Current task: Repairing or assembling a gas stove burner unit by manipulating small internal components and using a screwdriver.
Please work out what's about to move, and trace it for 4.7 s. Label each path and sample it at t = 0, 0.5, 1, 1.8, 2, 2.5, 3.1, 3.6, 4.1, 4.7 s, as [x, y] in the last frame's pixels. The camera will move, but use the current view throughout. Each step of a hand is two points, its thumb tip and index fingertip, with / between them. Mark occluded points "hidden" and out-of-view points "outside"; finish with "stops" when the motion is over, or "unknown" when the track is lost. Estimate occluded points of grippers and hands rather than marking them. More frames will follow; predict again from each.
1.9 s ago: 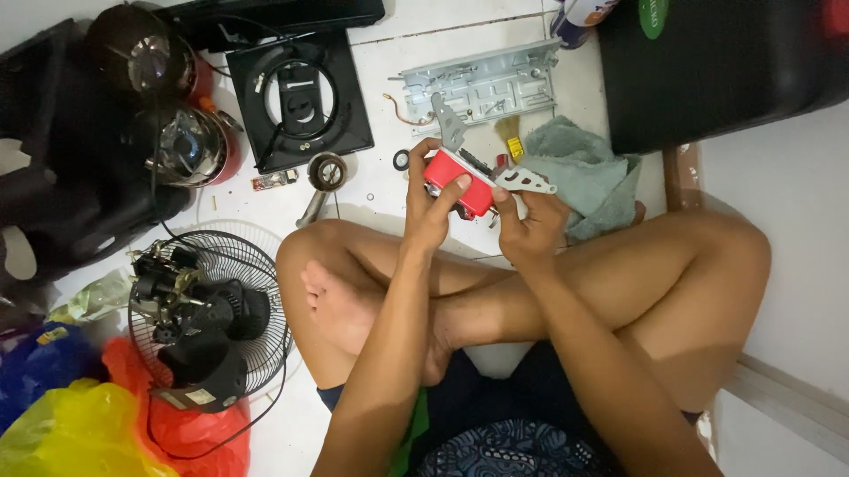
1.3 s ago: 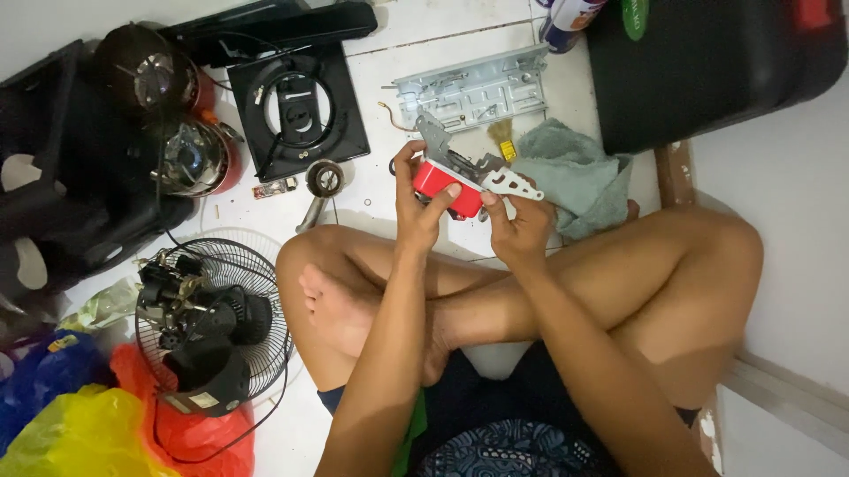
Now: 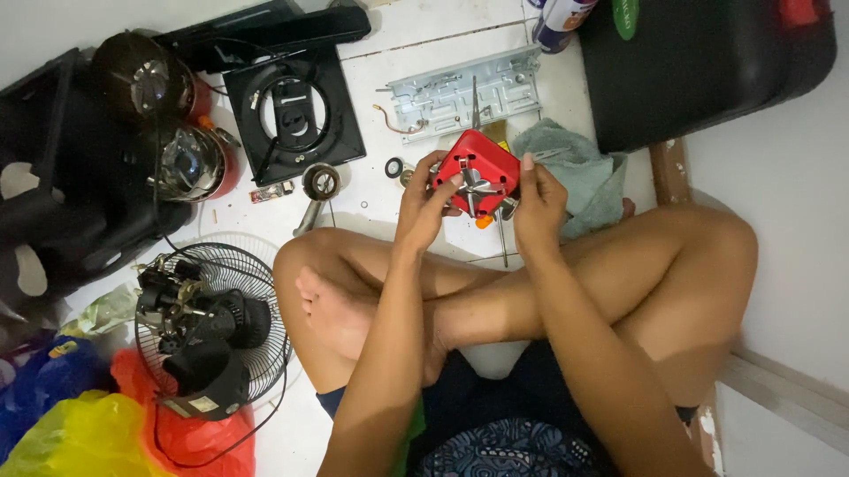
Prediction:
red portable gas stove burner with metal arms: [479, 175] [479, 173] [473, 173] [446, 176] [438, 179] [435, 188] [445, 193] [443, 196] [432, 194] [445, 196]
left hand: [461, 174]/[449, 154] [455, 167]/[450, 158] [439, 160]/[444, 152] [462, 174]/[421, 147] [461, 175]/[406, 143] [441, 187]/[412, 132] [442, 194]/[440, 142] [438, 195]/[442, 151] [424, 195]/[429, 147] [445, 204]/[437, 146]
right hand: [533, 158]/[512, 187] [531, 160]/[513, 187] [512, 165]/[501, 190] [482, 183]/[483, 205] [481, 178]/[472, 181] [542, 167]/[519, 161] [472, 195]/[468, 186] [470, 203]/[464, 199] [471, 206]/[457, 193] [491, 192]/[477, 191]

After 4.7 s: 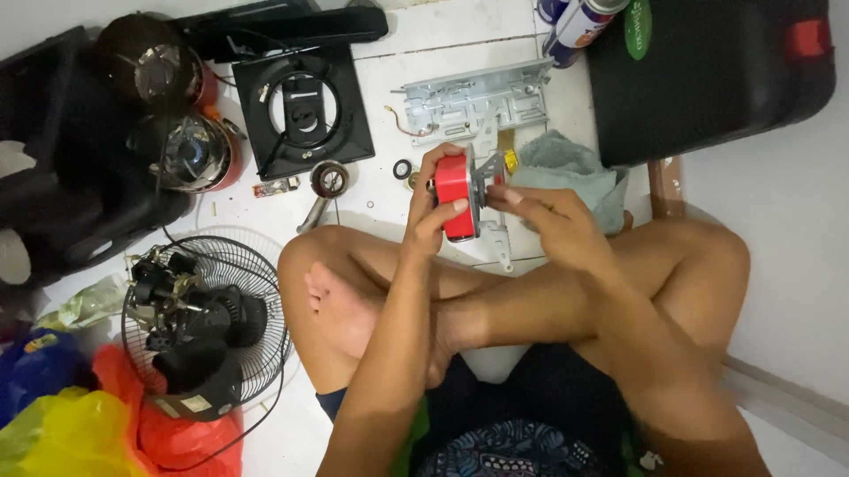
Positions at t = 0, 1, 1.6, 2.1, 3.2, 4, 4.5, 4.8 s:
left hand: [463, 203]/[454, 145] [448, 200]/[447, 147] [452, 202]/[445, 148] [450, 199]/[446, 148] [442, 202]/[437, 150] [445, 201]/[436, 153] [453, 206]/[447, 155] [458, 202]/[452, 151]
right hand: [507, 193]/[490, 192] [500, 199]/[484, 199] [502, 192]/[480, 175] [497, 215]/[477, 185] [496, 169]/[483, 139] [509, 188]/[494, 151] [505, 178]/[493, 145] [504, 180]/[493, 144]

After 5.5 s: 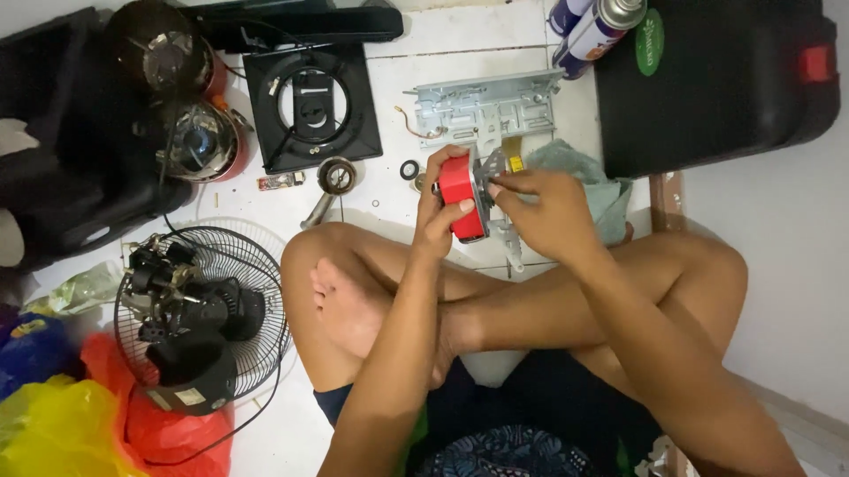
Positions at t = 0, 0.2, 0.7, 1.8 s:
left hand: [469, 204]/[458, 148] [466, 204]/[456, 151] [463, 208]/[454, 155] [454, 218]/[453, 163]
right hand: [491, 191]/[491, 184] [492, 192]/[492, 191] [489, 189]/[490, 200] [485, 217]/[484, 201]

